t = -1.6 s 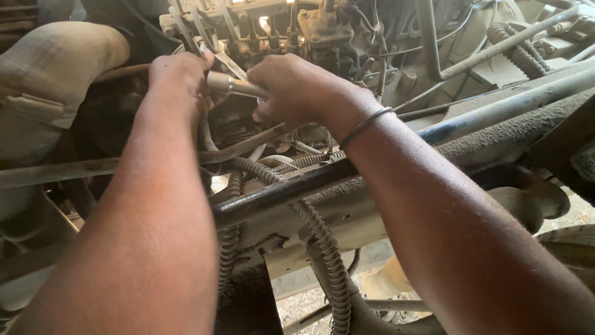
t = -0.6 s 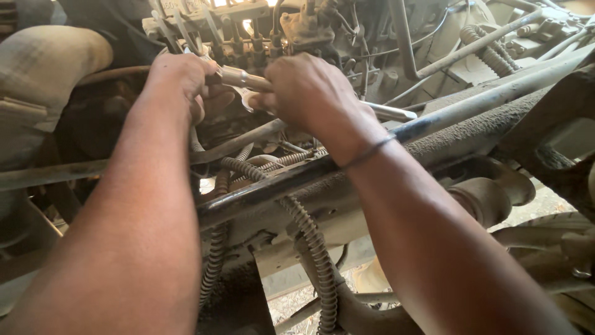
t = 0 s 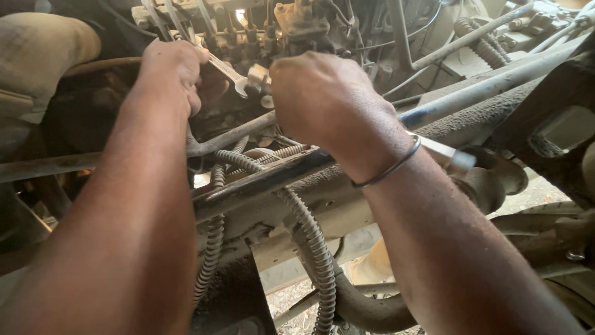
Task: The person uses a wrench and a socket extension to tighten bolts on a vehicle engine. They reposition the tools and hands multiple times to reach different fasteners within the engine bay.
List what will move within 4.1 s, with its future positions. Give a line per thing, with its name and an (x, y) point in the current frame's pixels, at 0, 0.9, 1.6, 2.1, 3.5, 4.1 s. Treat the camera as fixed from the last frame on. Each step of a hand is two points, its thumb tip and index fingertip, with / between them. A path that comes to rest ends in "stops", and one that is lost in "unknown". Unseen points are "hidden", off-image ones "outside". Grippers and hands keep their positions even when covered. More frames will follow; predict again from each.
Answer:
silver open-end wrench: (218, 64) (217, 64) (228, 62) (220, 55) (244, 72) (233, 61)
steel extension bar with socket: (351, 115) (332, 125) (331, 112) (333, 100) (364, 103) (369, 73)
left hand: (202, 52)/(206, 55) (203, 48)/(215, 55) (236, 55)/(243, 73) (238, 46)/(233, 70) (248, 58)/(249, 71) (231, 51)/(240, 56)
right hand: (298, 101)/(293, 103) (281, 106)/(281, 107) (282, 93)/(291, 97) (294, 87)/(297, 90) (320, 100)/(323, 97) (311, 59)/(310, 63)

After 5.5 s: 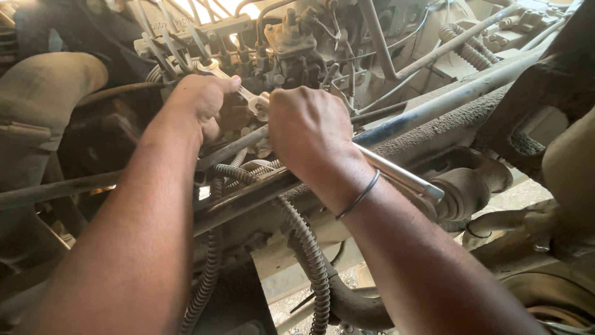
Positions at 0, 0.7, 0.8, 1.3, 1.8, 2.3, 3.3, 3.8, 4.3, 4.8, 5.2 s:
silver open-end wrench: (234, 87) (244, 77) (243, 76) (230, 95) (205, 103) (204, 105) (200, 100) (208, 93) stops
steel extension bar with socket: (346, 146) (373, 97) (372, 97) (349, 154) (364, 134) (359, 130) (354, 128) (350, 129) (300, 160) (309, 166) (283, 194)
left hand: (236, 77)/(232, 89) (250, 74)/(259, 89) (248, 72)/(258, 88) (233, 85)/(236, 90) (207, 96)/(211, 97) (205, 96)/(217, 105) (200, 81)/(205, 85) (204, 77)/(212, 80) (204, 74)/(212, 76) (204, 67)/(209, 67) (200, 68)/(206, 67)
right hand: (284, 121)/(286, 128) (309, 89)/(297, 88) (310, 91)/(295, 86) (290, 129)/(288, 133) (290, 125)/(290, 119) (285, 131)/(282, 124) (283, 132)/(278, 125) (279, 131)/(281, 127) (241, 131)/(247, 139) (250, 125)/(255, 121) (253, 144)/(247, 139)

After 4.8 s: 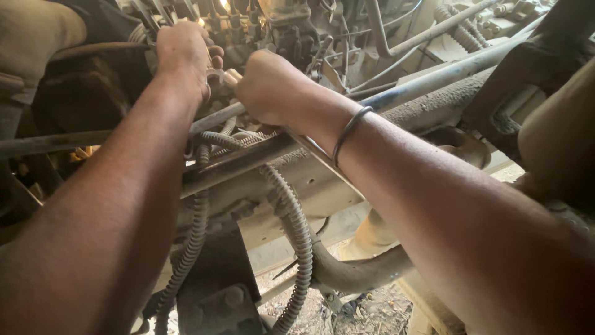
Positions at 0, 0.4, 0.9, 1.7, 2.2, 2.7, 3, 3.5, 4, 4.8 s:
silver open-end wrench: (205, 54) (204, 56) (211, 54) (209, 52) (214, 51) (215, 53) (231, 47) (245, 39) (249, 41) (229, 62)
steel extension bar with socket: (304, 141) (276, 168) (281, 152) (275, 146) (287, 137) (340, 95) (353, 85) (385, 69) (369, 81) (303, 148)
left hand: (200, 31)/(206, 32) (197, 32)/(203, 32) (223, 54)/(223, 51) (211, 40)/(216, 41) (200, 40)/(214, 41) (224, 33)/(235, 33) (239, 31)/(250, 33) (262, 32)/(277, 32) (260, 36)/(278, 27) (233, 53)/(246, 62)
right hand: (246, 95)/(251, 92) (249, 114)/(243, 109) (233, 101)/(231, 89) (255, 163)/(263, 120) (279, 155)/(284, 127) (349, 84)/(345, 76) (333, 79)/(327, 82) (331, 59)/(330, 56) (308, 52)/(301, 52) (257, 135)/(260, 116)

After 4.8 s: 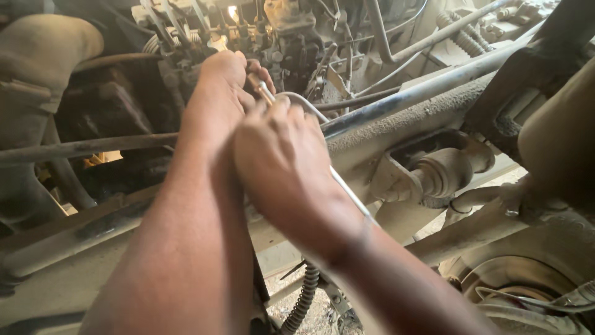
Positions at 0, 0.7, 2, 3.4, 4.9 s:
silver open-end wrench: (237, 66) (239, 61) (248, 56) (241, 53) (253, 38)
steel extension bar with socket: (309, 144) (289, 159) (326, 130) (326, 128) (368, 78)
left hand: (241, 58)/(253, 66) (241, 53)/(254, 63) (254, 47)/(267, 56) (244, 52)/(255, 56) (276, 39)/(286, 42)
right hand: (266, 132)/(268, 114) (302, 220)/(289, 174) (357, 165)/(337, 138) (350, 143)/(336, 124) (385, 47)/(399, 57)

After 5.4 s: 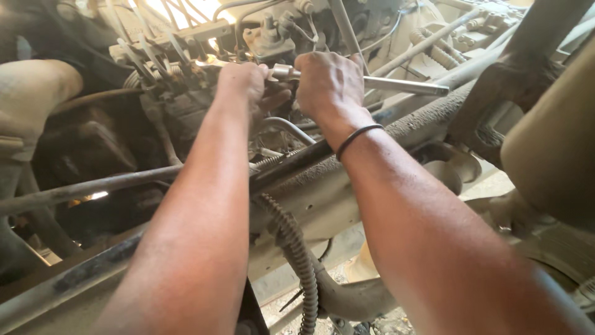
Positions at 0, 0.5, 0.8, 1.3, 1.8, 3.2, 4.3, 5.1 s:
silver open-end wrench: (236, 68) (240, 57) (242, 61) (243, 62) (248, 66) (241, 88) (231, 84) (234, 83)
steel extension bar with socket: (360, 81) (364, 54) (368, 60) (373, 76) (371, 63) (376, 65) (354, 68) (332, 75)
left hand: (265, 65)/(274, 66) (256, 52)/(270, 63) (252, 51)/(264, 57) (252, 55)/(261, 60) (253, 61)/(261, 62) (240, 81)/(250, 82) (227, 76)/(236, 78) (224, 68)/(240, 74)
right hand: (307, 82)/(295, 78) (308, 53)/(301, 56) (308, 54)/(307, 61) (314, 69)/(313, 70) (324, 43)/(322, 32) (324, 48)/(326, 33) (307, 60)/(294, 49) (293, 70)/(282, 54)

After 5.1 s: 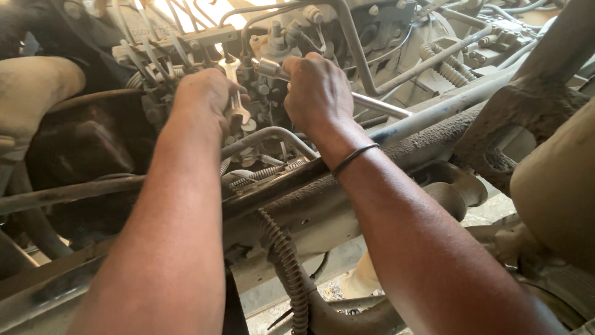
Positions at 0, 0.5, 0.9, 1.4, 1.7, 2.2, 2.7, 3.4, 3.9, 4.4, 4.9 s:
steel extension bar with socket: (335, 91) (330, 92) (330, 94) (324, 92) (304, 124) (269, 179) (266, 200) (269, 193) (245, 199) (246, 199) (259, 190)
left hand: (225, 77)/(241, 84) (223, 82)/(237, 86) (226, 84)/(236, 88) (226, 79)/(237, 82) (228, 79)/(238, 84) (230, 78)/(237, 77) (233, 72)/(238, 73) (229, 72)/(237, 76) (230, 80)/(236, 82) (231, 76)/(229, 82) (224, 75)/(228, 86)
right hand: (296, 84)/(285, 67) (291, 82)/(280, 63) (289, 84)/(281, 64) (278, 77)/(269, 56) (258, 24)/outside (236, 105)/(230, 117) (238, 122)/(230, 135) (237, 124)/(231, 136) (228, 109)/(222, 119) (228, 109)/(223, 122) (234, 101)/(227, 111)

